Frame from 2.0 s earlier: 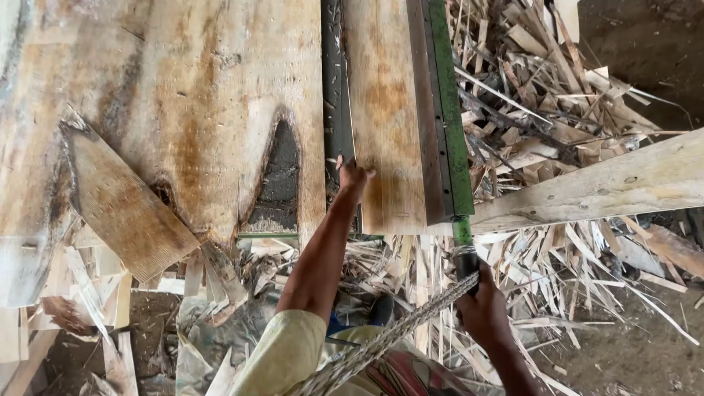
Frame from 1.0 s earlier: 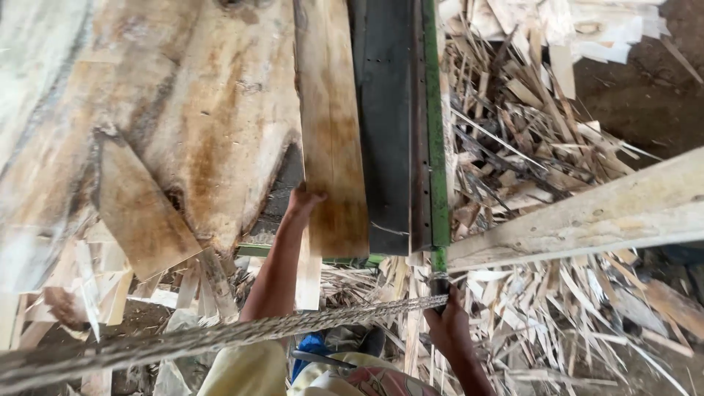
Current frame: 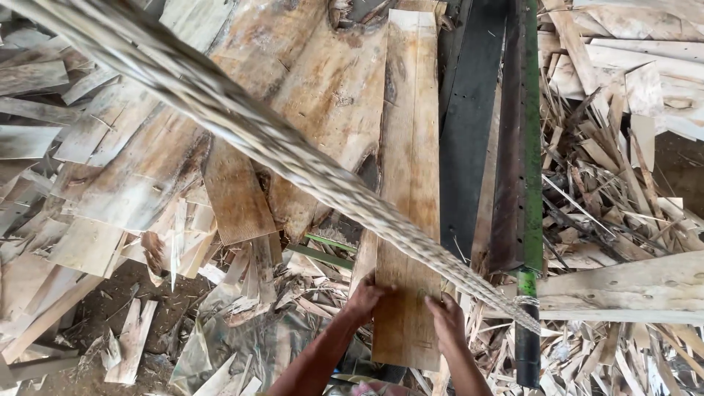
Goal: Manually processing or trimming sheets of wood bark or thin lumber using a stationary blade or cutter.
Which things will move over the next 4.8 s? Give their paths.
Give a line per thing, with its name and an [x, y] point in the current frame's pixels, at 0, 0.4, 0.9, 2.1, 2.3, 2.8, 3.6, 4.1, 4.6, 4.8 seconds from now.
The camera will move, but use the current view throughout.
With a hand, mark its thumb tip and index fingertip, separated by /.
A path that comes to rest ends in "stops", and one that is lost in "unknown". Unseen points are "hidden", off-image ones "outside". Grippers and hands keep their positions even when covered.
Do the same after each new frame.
long narrow veneer strip: [410, 176] [415, 153] [411, 162] [415, 186] [406, 179] [227, 200] outside outside hidden hidden
left hand: [394, 287]/[394, 269] [367, 183]/[380, 190] [360, 149]/[362, 147] [397, 258]/[397, 257] [398, 260]/[397, 256] [275, 267]/[266, 254] outside [238, 247]/[239, 236] [373, 284]/[376, 275] [381, 279]/[383, 268]
right hand: [422, 297]/[441, 290] [434, 302]/[432, 303] [432, 323]/[436, 334] [421, 318]/[432, 305] [420, 328]/[427, 316] [382, 303]/[383, 275] [36, 226]/[25, 172] [280, 289]/[275, 284] [385, 341]/[389, 332] [426, 339]/[428, 331]

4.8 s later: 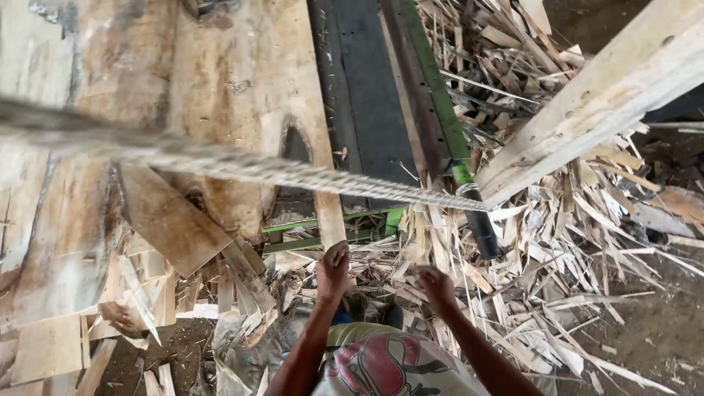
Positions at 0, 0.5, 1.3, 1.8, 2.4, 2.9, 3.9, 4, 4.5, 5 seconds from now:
green cutter blade lever with black handle: [432, 93] [432, 93] [432, 93] [432, 93] [432, 93] [432, 93] [432, 93] [432, 93] [411, 75] [409, 78]
wide veneer sheet with jagged ends: hidden hidden [417, 69] [416, 88] [441, 72] [434, 53] [310, 113] [310, 123] [321, 121] [324, 109]
left hand: [348, 252]/[345, 242] [389, 195]/[382, 186] [387, 179]/[370, 168] [390, 181]/[373, 170] [386, 152]/[369, 150] [420, 59]/[413, 71] [297, 207]/[294, 192] [292, 212]/[288, 197] [302, 230]/[297, 213] [302, 202]/[300, 186]
right hand: [419, 276]/[417, 267] [459, 210]/[448, 205] [442, 134]/[432, 140] [433, 146]/[430, 155] [455, 109]/[443, 104] [445, 86]/[445, 79] [496, 134]/[494, 123] [512, 133]/[511, 125] [496, 190]/[475, 209] [468, 224]/[468, 205]

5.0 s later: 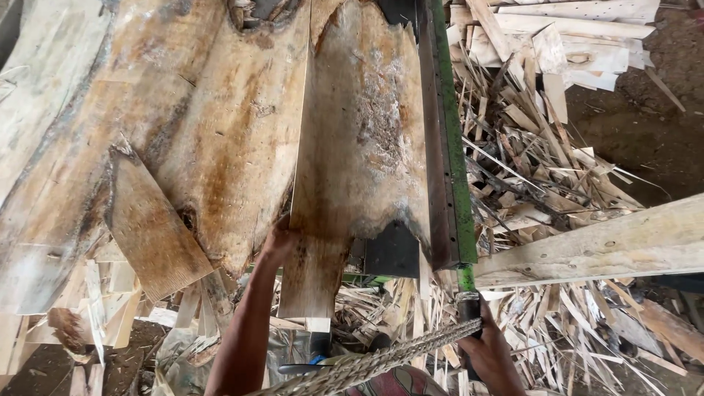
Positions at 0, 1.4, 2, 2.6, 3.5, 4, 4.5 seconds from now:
wide veneer sheet with jagged ends: [357, 148] [362, 145] [380, 161] [375, 165] [282, 148] [335, 153] [338, 158]
left hand: [300, 230]/[305, 213] [310, 226]/[309, 217] [355, 247]/[355, 235] [322, 232]/[333, 225] [264, 209]/[263, 192] [390, 256]/[374, 230] [335, 281]/[327, 279]
right hand: [455, 331]/[462, 309] [444, 321]/[455, 315] [448, 322]/[460, 312] [452, 324]/[467, 316] [459, 325]/[464, 319] [452, 323]/[462, 314] [451, 320]/[462, 310]

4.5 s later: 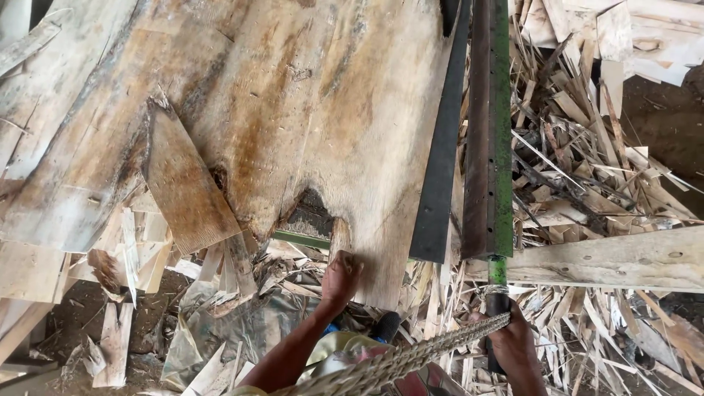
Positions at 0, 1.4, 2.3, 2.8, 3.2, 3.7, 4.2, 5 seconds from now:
wide veneer sheet with jagged ends: [376, 137] [393, 122] [323, 157] [323, 160] [321, 157] [324, 159] [364, 140] [324, 156]
left hand: [359, 260]/[351, 258] [397, 253]/[377, 227] [262, 262]/[261, 253] [315, 214]/[319, 216] [308, 223]/[315, 223] [293, 239]/[305, 244] [374, 255]/[368, 245] [244, 255]/[246, 258]
right hand: [475, 314]/[487, 306] [521, 326]/[487, 320] [463, 302]/[447, 292] [535, 338]/[496, 322] [481, 333]/[484, 324] [484, 338]/[485, 323] [490, 335]/[493, 316] [485, 335]/[488, 320]

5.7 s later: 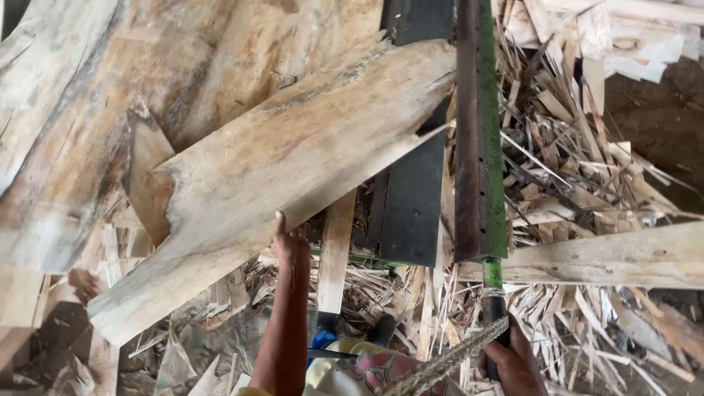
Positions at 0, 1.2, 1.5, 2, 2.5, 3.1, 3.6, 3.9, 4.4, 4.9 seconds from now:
green cutter blade lever with black handle: [482, 154] [485, 161] [477, 166] [486, 163] [469, 166] [488, 154] stops
wide veneer sheet with jagged ends: [292, 160] [269, 150] [281, 166] [284, 158] [286, 154] [266, 153] [356, 155] [368, 164] [383, 153] [400, 130]
left hand: [281, 213]/[286, 211] [244, 179]/[244, 179] [258, 199]/[253, 198] [238, 190]/[244, 183] [262, 194]/[265, 189] [260, 176]/[255, 162] [291, 131]/[287, 137] [314, 246]/[308, 261] [337, 252]/[334, 249] [356, 222]/[338, 195]
right hand: [483, 330]/[485, 315] [477, 339]/[492, 319] [463, 331]/[487, 315] [479, 323]/[492, 304] [450, 312]/[465, 303] [507, 323]/[481, 301] [424, 288]/[425, 280] [410, 289]/[407, 284] [411, 287]/[405, 289] [481, 321]/[468, 309]

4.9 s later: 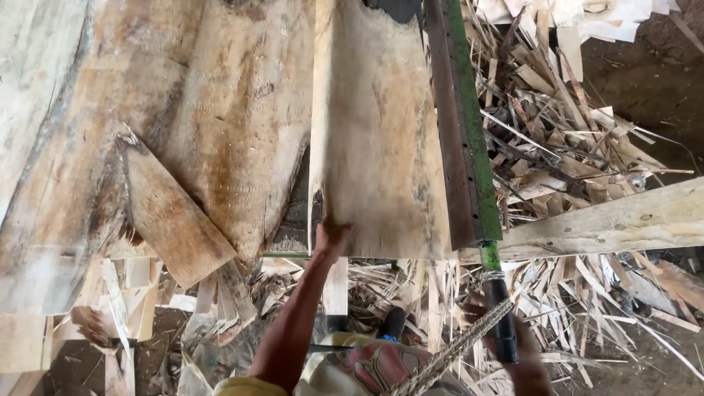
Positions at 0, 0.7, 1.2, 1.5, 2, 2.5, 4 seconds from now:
green cutter blade lever with black handle: [464, 143] [463, 147] [449, 155] [467, 154] [461, 148] stops
wide veneer sheet with jagged ends: [380, 132] [380, 120] [385, 129] [375, 130] [365, 158] [359, 159] [363, 172]
left hand: [351, 229]/[329, 205] [360, 207]/[352, 201] [360, 214]/[347, 208] [355, 218]/[344, 209] [346, 260]/[338, 249] [344, 257]/[342, 257] [318, 267]/[317, 267]
right hand: [487, 310]/[474, 299] [482, 310]/[491, 279] [451, 312]/[461, 290] [470, 316]/[478, 298] [501, 321]/[481, 307] [428, 252]/[415, 261] [413, 288]/[417, 286]

